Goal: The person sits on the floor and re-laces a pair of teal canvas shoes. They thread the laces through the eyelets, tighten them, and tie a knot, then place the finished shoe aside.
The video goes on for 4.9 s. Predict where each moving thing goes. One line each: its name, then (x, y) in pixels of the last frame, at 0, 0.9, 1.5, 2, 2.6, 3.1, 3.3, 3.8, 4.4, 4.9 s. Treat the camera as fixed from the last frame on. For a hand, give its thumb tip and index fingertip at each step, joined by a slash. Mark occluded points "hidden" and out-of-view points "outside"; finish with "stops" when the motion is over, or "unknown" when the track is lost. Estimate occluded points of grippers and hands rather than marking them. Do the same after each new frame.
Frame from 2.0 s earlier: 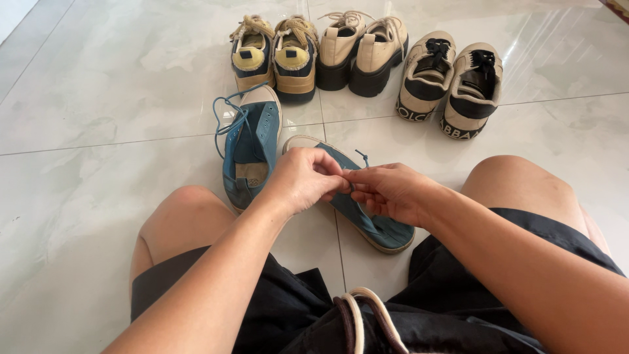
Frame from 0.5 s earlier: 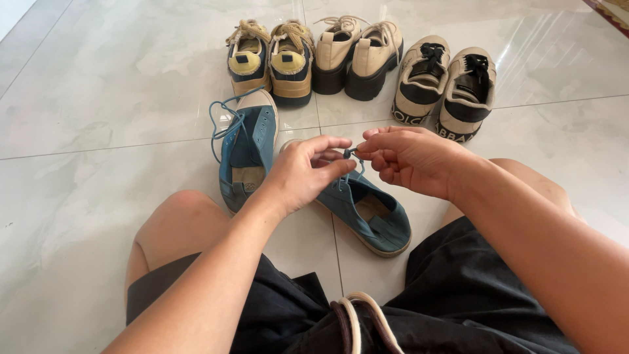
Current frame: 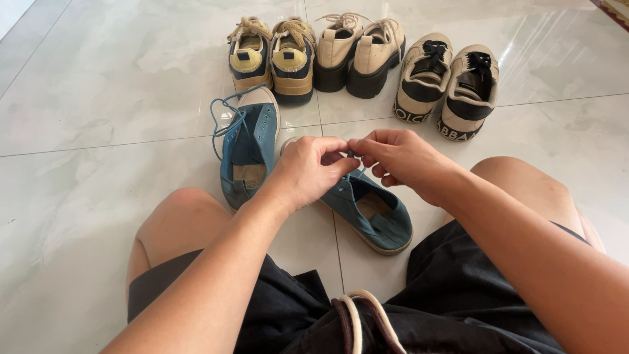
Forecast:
teal canvas shoe: (356, 202) (356, 202) (356, 202) (356, 202) (351, 193) (345, 190) (339, 190) (343, 188) (352, 160) (337, 150)
beige and black lettered sneaker: (470, 92) (470, 92) (470, 92) (470, 92) (470, 92) (470, 92) (470, 92) (470, 92) (470, 92) (472, 73)
left hand: (355, 161)/(354, 148) (356, 154)/(349, 146) (355, 159)/(356, 162) (350, 164)/(349, 166) (361, 192)/(310, 172) (344, 193)/(336, 173) (352, 253)/(342, 229) (351, 262)/(341, 231) (366, 208)/(365, 180) (327, 210)/(342, 193)
right hand: (351, 141)/(358, 160) (357, 121)/(366, 144) (356, 149)/(353, 158) (362, 148)/(367, 159) (372, 194)/(380, 176) (369, 199)/(368, 183) (365, 199)/(365, 185) (369, 196)/(370, 188) (390, 161)/(379, 164) (433, 118)/(480, 97)

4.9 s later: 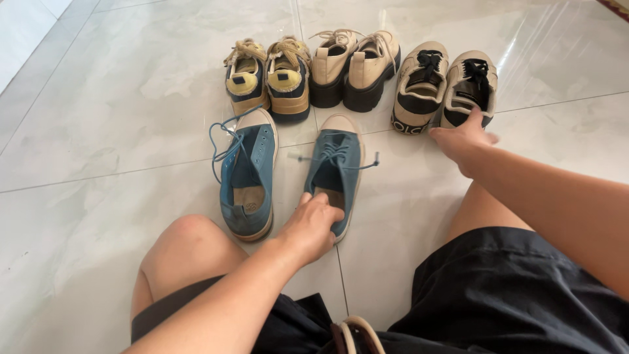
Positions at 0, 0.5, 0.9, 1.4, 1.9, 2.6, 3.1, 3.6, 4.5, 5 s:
teal canvas shoe: (333, 175) (361, 145) (374, 134) (384, 135) (458, 127) (474, 111) (473, 107) (495, 121) stops
teal canvas shoe: (249, 174) (249, 174) (249, 174) (249, 174) (249, 174) (249, 174) (249, 174) (264, 173) (342, 234) (346, 247)
teal shoelace: (228, 147) (228, 147) (228, 147) (228, 147) (228, 147) (228, 147) (228, 147) (228, 147) (295, 192) (321, 190)
beige and black lettered sneaker: (470, 90) (470, 74) (471, 74) (463, 85) stops
beige and black lettered sneaker: (420, 88) (420, 88) (423, 70) (422, 62) stops
left hand: (327, 237)/(341, 217) (339, 204)/(349, 194) (344, 188)/(354, 176) (350, 183)/(365, 169) (393, 136)/(402, 109) (383, 145)/(382, 131) (378, 143)/(376, 131) (285, 194)/(275, 190) (318, 193)/(294, 178) (328, 181)/(333, 167)
right hand: (432, 132)/(479, 108) (435, 105)/(498, 99) (450, 96)/(474, 91) (392, 130)/(413, 143) (453, 130)/(452, 127) (467, 129)/(497, 114) (452, 134)/(463, 148) (393, 145)/(410, 121) (370, 226)/(351, 212) (340, 185)/(334, 161)

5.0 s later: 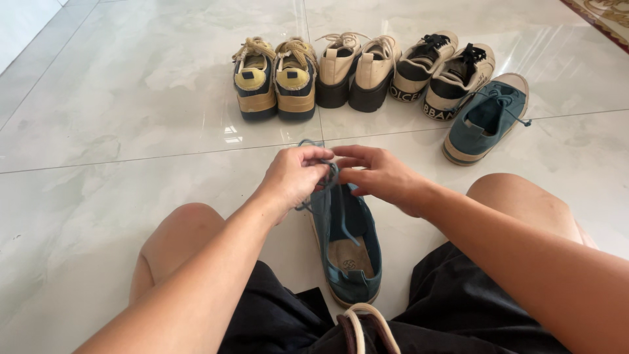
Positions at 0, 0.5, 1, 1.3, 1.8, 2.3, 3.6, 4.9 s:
teal shoelace: (320, 177) (328, 169) (318, 167) (278, 187) (295, 167) (266, 181) (305, 159) (333, 40)
left hand: (328, 168)/(332, 156) (287, 171)/(294, 150) (249, 165)/(253, 151) (236, 160)/(233, 146) (316, 135)/(316, 135) (251, 135)/(254, 153) (283, 121)/(272, 111) (263, 46)/(285, 59)
right hand: (339, 170)/(334, 150) (365, 151)/(356, 157) (381, 164)/(376, 159) (415, 148)/(413, 146) (350, 128)/(348, 140) (422, 121)/(416, 122) (378, 125)/(367, 134) (393, 30)/(384, 19)

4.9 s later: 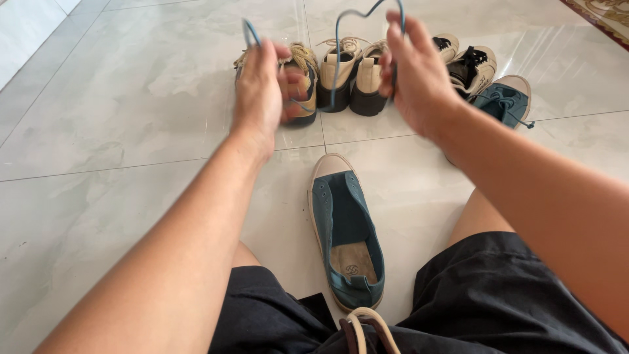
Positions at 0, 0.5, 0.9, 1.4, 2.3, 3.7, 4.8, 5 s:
teal canvas shoe: (346, 233) (353, 243) (355, 249) (355, 244) (353, 243) (350, 243) (353, 246) (355, 247)
teal shoelace: (334, 44) (343, 157) (341, 141) (334, 145) (337, 138) (334, 138) (325, 160) (326, 159)
left hand: (266, 51)/(287, 64) (335, 221)/(321, 237) (308, 150)/(316, 159) (315, 173)/(321, 177) (321, 191)/(321, 180) (324, 206)/(317, 191) (356, 184)/(355, 198) (354, 175)/(353, 195)
right hand: (395, 33)/(386, 22) (367, 226)/(373, 216) (376, 153)/(361, 140) (347, 192)/(341, 190) (339, 200)/(335, 198) (358, 179)/(355, 186) (376, 175)/(372, 161) (369, 182)/(364, 181)

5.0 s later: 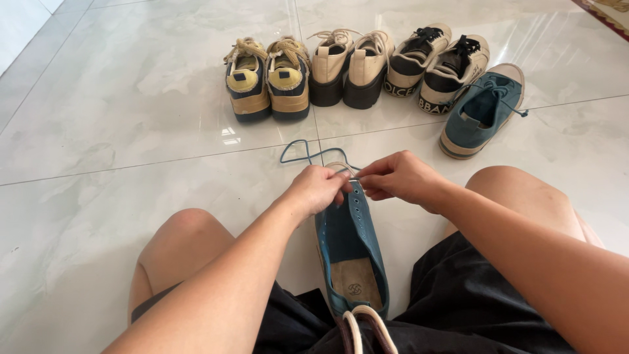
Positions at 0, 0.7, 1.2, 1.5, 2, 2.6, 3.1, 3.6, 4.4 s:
teal shoelace: (318, 158) (316, 155) (311, 150) (310, 147) (309, 146) (317, 150) (338, 163) (338, 169) (336, 168)
left hand: (347, 174)/(347, 193) (351, 187)/(344, 201) (349, 182)/(352, 188) (345, 187)/(351, 185) (345, 188)/(350, 183) (345, 175)/(346, 173) (339, 151)/(342, 149) (337, 142)/(340, 139) (334, 147)/(333, 132)
right hand: (362, 180)/(358, 179) (367, 190)/(371, 192) (369, 185)/(367, 184) (363, 182)/(366, 179) (361, 183)/(362, 182) (358, 201)/(367, 167) (341, 160)/(338, 166) (342, 140)/(337, 161) (339, 147)/(330, 162)

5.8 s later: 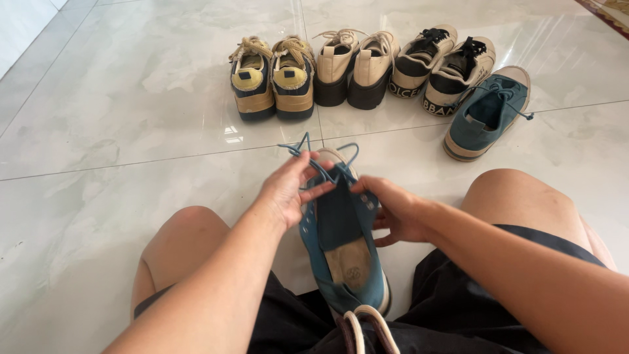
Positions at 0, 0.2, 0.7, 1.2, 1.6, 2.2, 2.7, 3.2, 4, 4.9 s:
teal canvas shoe: (343, 234) (338, 224) (365, 232) (391, 185) (358, 224) (359, 223) (359, 223) (341, 244) (341, 237) (341, 237)
teal shoelace: (316, 160) (310, 148) (317, 150) (266, 155) (294, 162) (326, 201) (326, 219) (299, 202) (333, 159) (292, 206)
left hand: (307, 150)/(318, 155) (296, 142)/(304, 147) (307, 146)/(318, 150) (173, 150)/(186, 147) (265, 90)/(280, 96) (349, 198)/(326, 192) (363, 201)/(354, 208) (337, 150)/(335, 169) (321, 191)/(318, 185) (221, 135)/(234, 148)
right hand: (354, 189)/(352, 207) (358, 156)/(347, 176) (371, 173)/(341, 206) (409, 136)/(379, 170) (376, 188)/(352, 216) (359, 235)/(375, 180) (360, 249)/(371, 185) (324, 211)/(325, 187) (336, 161)/(331, 167) (325, 192)/(344, 192)

